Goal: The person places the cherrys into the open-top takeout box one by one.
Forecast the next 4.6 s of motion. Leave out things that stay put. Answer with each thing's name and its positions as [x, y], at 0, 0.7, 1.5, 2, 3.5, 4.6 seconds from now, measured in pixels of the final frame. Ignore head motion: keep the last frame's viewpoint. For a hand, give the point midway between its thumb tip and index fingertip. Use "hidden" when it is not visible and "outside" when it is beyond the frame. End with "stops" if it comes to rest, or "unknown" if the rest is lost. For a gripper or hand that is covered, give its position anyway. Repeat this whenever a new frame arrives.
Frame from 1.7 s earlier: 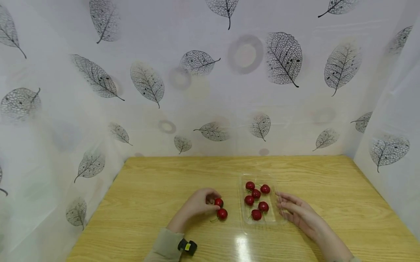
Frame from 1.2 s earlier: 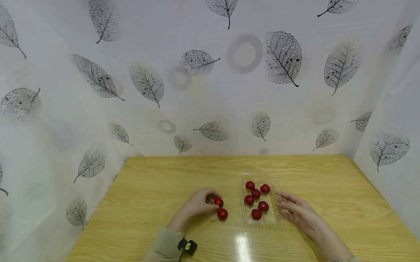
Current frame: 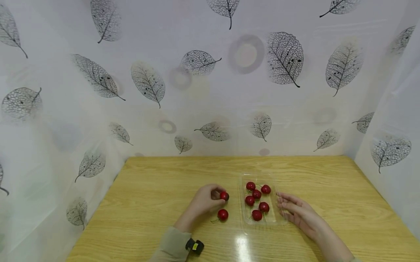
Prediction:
red cherry: [224, 196] [230, 192] [248, 191] [258, 198] [268, 216] [268, 216]
left hand: [225, 199] [231, 193] [249, 193] [260, 201] [263, 205] [247, 193]

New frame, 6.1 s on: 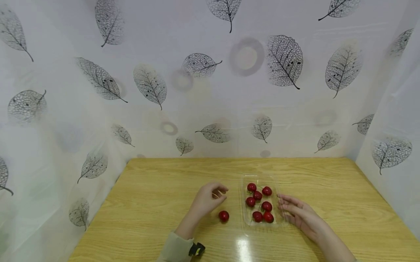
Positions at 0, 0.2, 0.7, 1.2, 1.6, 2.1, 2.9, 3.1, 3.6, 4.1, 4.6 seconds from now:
red cherry: [224, 216] [224, 216] [224, 216] [224, 216] [224, 216] [224, 216] [224, 215] [224, 213] [226, 207] [229, 202] [235, 199]
left hand: [227, 195] [225, 197] [223, 201] [224, 208] [225, 214] [226, 218] [227, 217] [227, 215] [228, 208] [230, 203] [237, 199]

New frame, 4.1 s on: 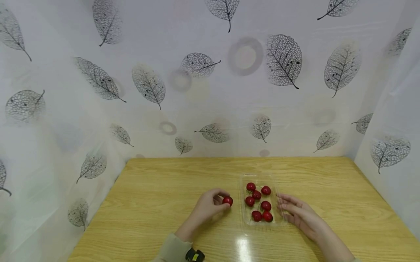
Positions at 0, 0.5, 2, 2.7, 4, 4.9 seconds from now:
red cherry: [228, 202] [234, 198] [251, 194] [260, 199] [259, 207] [258, 206]
left hand: [230, 203] [236, 199] [254, 194] [262, 201] [261, 208] [256, 197]

